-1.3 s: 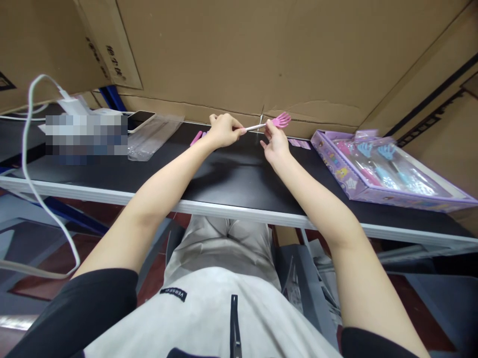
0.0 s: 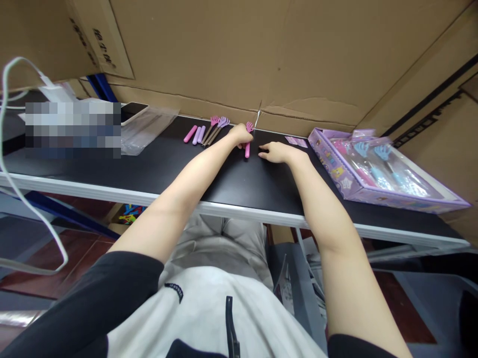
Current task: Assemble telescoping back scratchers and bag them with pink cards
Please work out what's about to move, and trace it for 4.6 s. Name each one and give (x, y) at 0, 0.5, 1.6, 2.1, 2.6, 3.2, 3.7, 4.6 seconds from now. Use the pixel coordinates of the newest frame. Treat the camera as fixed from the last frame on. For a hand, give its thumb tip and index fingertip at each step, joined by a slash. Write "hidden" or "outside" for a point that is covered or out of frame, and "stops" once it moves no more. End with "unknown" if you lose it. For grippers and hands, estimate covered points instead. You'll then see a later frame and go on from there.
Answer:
clear plastic bag: (149, 128) (149, 128) (145, 128) (146, 128) (146, 126) (173, 87) (209, 114) (217, 120)
clear plastic bag: hidden hidden hidden hidden hidden (169, 138) (159, 136) (142, 132)
left hand: (249, 145)/(249, 144) (247, 146)/(247, 144) (176, 129)/(157, 121) (168, 133)/(153, 121) (159, 129)/(151, 116) (166, 80)/(168, 83) unknown
right hand: (259, 155)/(258, 147) (259, 155)/(258, 148) (259, 154)/(259, 147) (259, 154)/(259, 148) (259, 155)/(258, 147) (242, 145)/(239, 124) (237, 135)/(233, 121) (250, 134)/(249, 131)

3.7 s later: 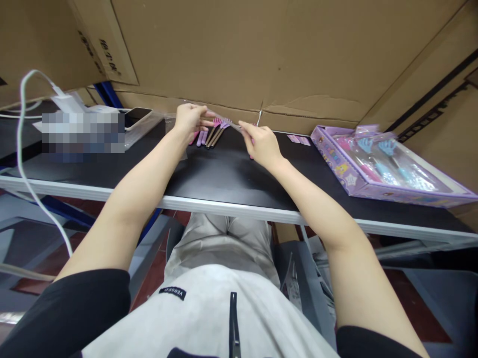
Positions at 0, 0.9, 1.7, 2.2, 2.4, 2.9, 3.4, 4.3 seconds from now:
clear plastic bag: (213, 116) (221, 122) (203, 129) (208, 130) (213, 132) (219, 132) (220, 133) (196, 128)
clear plastic bag: (165, 139) (148, 136) stops
right hand: (240, 136)/(236, 122) (253, 134)/(252, 131) (244, 143)/(243, 134) (233, 140)/(251, 144) (232, 135)/(253, 143) (238, 139)/(246, 144) (246, 139)/(241, 140) (249, 146)/(247, 148)

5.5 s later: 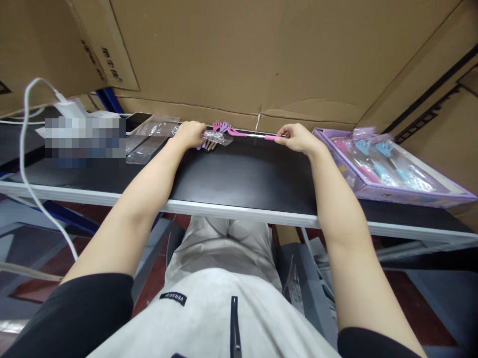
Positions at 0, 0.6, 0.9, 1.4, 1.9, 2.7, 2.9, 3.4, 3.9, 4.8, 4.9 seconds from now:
pink telescoping back scratcher: (256, 135) (249, 138) (254, 137) (245, 138) (234, 140) (222, 139) (224, 133) (222, 128) (219, 127) (216, 122) (216, 123)
clear plastic bag: (191, 132) (195, 133) (196, 133) (200, 134) (199, 135) (207, 138) (210, 134) (212, 126) (213, 126) (211, 122) (211, 123)
left hand: (201, 138)/(203, 136) (208, 139)/(210, 136) (209, 140)/(210, 138) (215, 143)/(214, 141) (218, 145)/(217, 142) (228, 146)/(229, 135) (223, 148)/(223, 124) (203, 131)/(205, 129) (205, 129)/(210, 129) (203, 126)/(211, 124) (203, 127)/(211, 125)
right hand: (266, 140)/(274, 140) (261, 141)/(266, 139) (266, 137)/(269, 136) (258, 140)/(262, 139) (251, 144)/(253, 142) (240, 139)/(243, 142) (242, 131)/(246, 135) (243, 127)/(247, 133) (242, 126)/(254, 131) (245, 129)/(253, 130) (246, 134)/(253, 132)

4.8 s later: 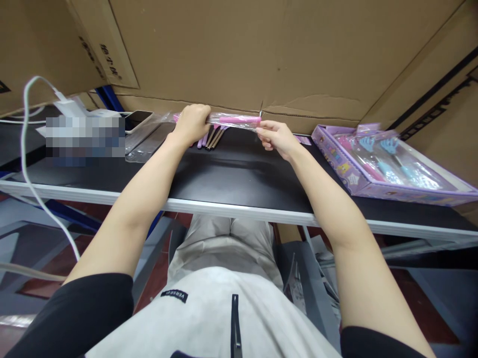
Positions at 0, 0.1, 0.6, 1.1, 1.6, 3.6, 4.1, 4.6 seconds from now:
pink telescoping back scratcher: (217, 119) (217, 121) (215, 124) (223, 135) (244, 146) stops
clear plastic bag: (212, 119) (212, 121) (212, 123) (223, 133) (247, 146) stops
left hand: (204, 124)/(212, 122) (204, 124)/(212, 123) (204, 128)/(211, 127) (218, 130)/(229, 129) (243, 141)/(252, 135) (200, 106)/(197, 110) (200, 108)/(196, 112) (199, 111)/(196, 112)
right hand: (247, 126)/(255, 128) (248, 131)/(255, 129) (245, 130)/(259, 132) (238, 163)/(248, 159) (243, 167)/(253, 161) unknown

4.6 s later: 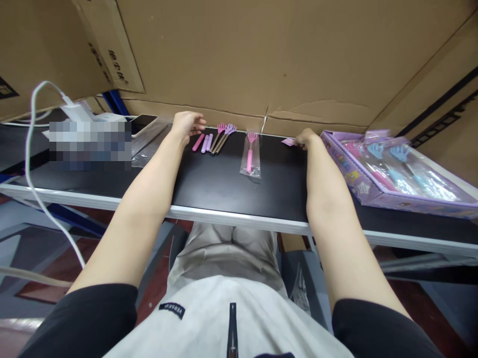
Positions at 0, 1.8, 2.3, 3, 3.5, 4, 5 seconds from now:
pink telescoping back scratcher: (250, 152) hidden (237, 154) (233, 155) (231, 157) (224, 156) (223, 156)
clear plastic bag: (251, 154) hidden (238, 155) (235, 155) (234, 156) (226, 157) (225, 156)
small pink card: (294, 141) (296, 135) (282, 138) (273, 145) (276, 142) stops
right hand: (294, 147)/(294, 146) (296, 138)/(295, 136) (281, 141)/(285, 139) (274, 148)/(277, 145) (274, 144)/(276, 140) (278, 139)/(279, 139) (275, 142)/(279, 135)

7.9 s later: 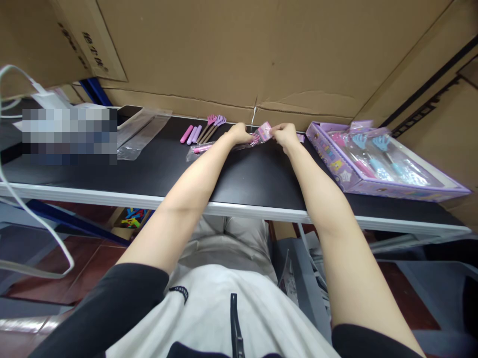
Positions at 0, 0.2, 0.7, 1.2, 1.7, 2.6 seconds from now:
pink telescoping back scratcher: (225, 144) (235, 141) (219, 115) (214, 119) (211, 120) (217, 124)
clear plastic bag: (227, 144) (236, 141) (218, 110) (212, 116) (208, 118) (215, 123)
small pink card: (264, 131) (270, 124) (198, 67) (179, 95) (170, 94) (182, 95)
right hand: (270, 135)/(269, 131) (275, 126)/(273, 125) (249, 119)/(245, 115) (238, 139)/(243, 142) (244, 138)/(246, 141) (244, 131)/(246, 131)

